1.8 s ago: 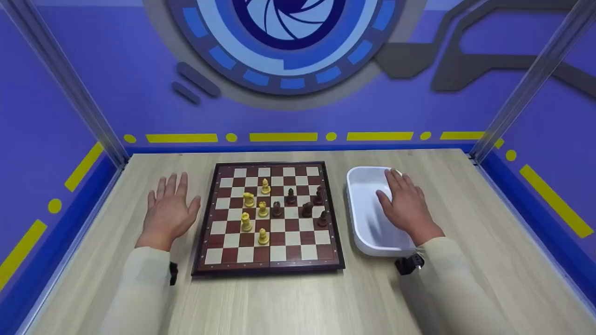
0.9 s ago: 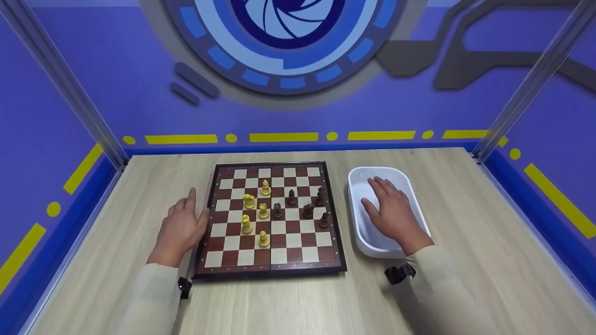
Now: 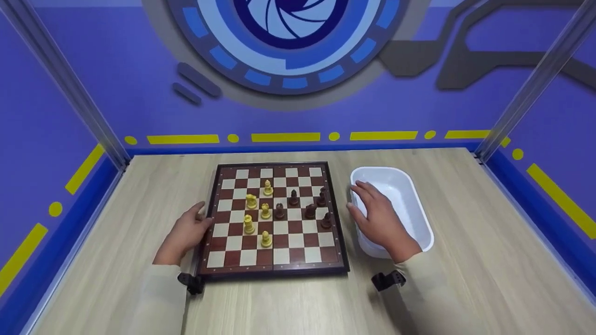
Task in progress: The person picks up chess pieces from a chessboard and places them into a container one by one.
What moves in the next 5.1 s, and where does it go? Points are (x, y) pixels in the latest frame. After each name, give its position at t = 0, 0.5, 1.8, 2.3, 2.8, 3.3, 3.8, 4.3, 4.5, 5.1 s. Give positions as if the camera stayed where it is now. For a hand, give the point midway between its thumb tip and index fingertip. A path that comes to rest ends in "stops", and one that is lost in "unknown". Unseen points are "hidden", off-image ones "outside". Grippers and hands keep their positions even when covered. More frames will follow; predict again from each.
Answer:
dark brown chess pawn: (327, 221) (327, 221) (327, 221) (326, 224) (327, 215) (342, 209) (363, 199) (376, 199) (377, 201) (372, 206)
right hand: (353, 199) (344, 202) (329, 215) (328, 219) (331, 212) (346, 204) (367, 195) (381, 193) (381, 195) (377, 199)

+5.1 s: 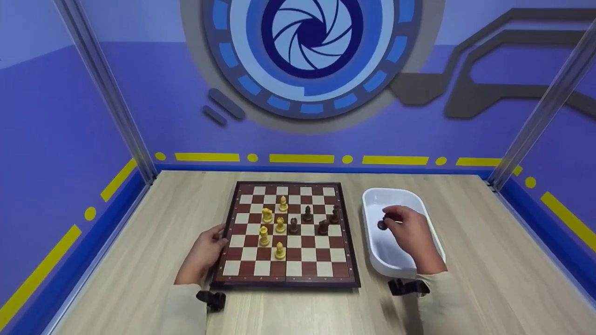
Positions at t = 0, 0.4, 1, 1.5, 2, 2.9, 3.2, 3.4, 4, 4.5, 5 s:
dark brown chess knight: (323, 228) (323, 228) (323, 228) (323, 228) (323, 228) (323, 228) (323, 229) (324, 229) (327, 223) (337, 218) (352, 215)
right hand: (388, 218) (386, 218) (372, 219) (358, 217) (336, 218) (327, 226) (327, 225) (327, 225) (332, 218) (342, 215) (359, 212)

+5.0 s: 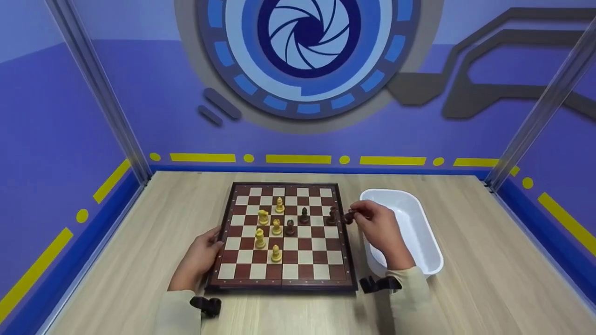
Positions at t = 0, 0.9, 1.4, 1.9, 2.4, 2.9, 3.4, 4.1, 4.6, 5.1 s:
dark brown chess knight: (349, 217) (372, 214) (377, 218) (376, 227) (374, 236) stops
right hand: (356, 214) (380, 211) (385, 215) (384, 220) (383, 219) (378, 218) (369, 215) (354, 214) (345, 213) (335, 209)

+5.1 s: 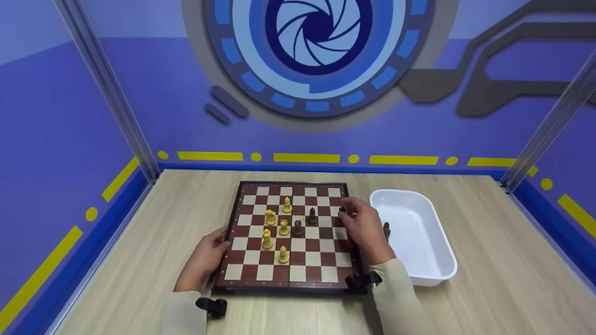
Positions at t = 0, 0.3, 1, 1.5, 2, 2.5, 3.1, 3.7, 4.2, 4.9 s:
tall dark brown chess piece: (340, 219) (340, 219) (340, 220) (345, 214) (363, 209) (378, 208) (391, 212) (396, 225) hidden hidden
right hand: (344, 209) (343, 210) (344, 214) (351, 206) (370, 202) (387, 201) (399, 204) (398, 205) (388, 206) (364, 204)

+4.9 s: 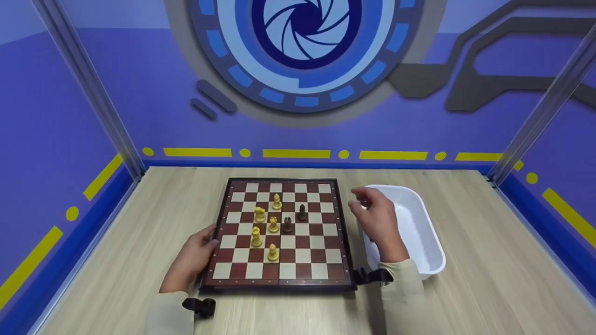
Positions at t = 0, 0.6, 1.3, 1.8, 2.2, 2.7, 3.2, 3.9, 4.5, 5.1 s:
cream yellow chess piece: (273, 252) (273, 252) (273, 252) (273, 252) (273, 252) (273, 252) (273, 253) (298, 225) (329, 211) (363, 204)
right hand: (354, 200) (327, 208) (303, 222) (287, 234) (276, 242) (271, 251) (273, 250) (299, 224) (330, 209) (364, 201)

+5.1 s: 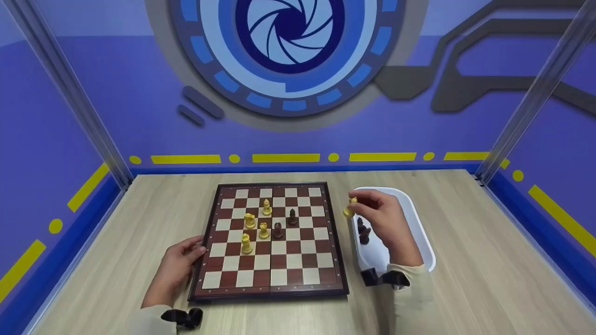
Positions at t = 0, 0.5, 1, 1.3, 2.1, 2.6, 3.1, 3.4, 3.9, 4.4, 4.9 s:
cream yellow chess piece: (350, 207) (366, 214) (386, 251) (397, 251) stops
right hand: (352, 203) (367, 208) (369, 206) (363, 208) (337, 211) (322, 214) (309, 217) (301, 221) (285, 232) (279, 234) (281, 237)

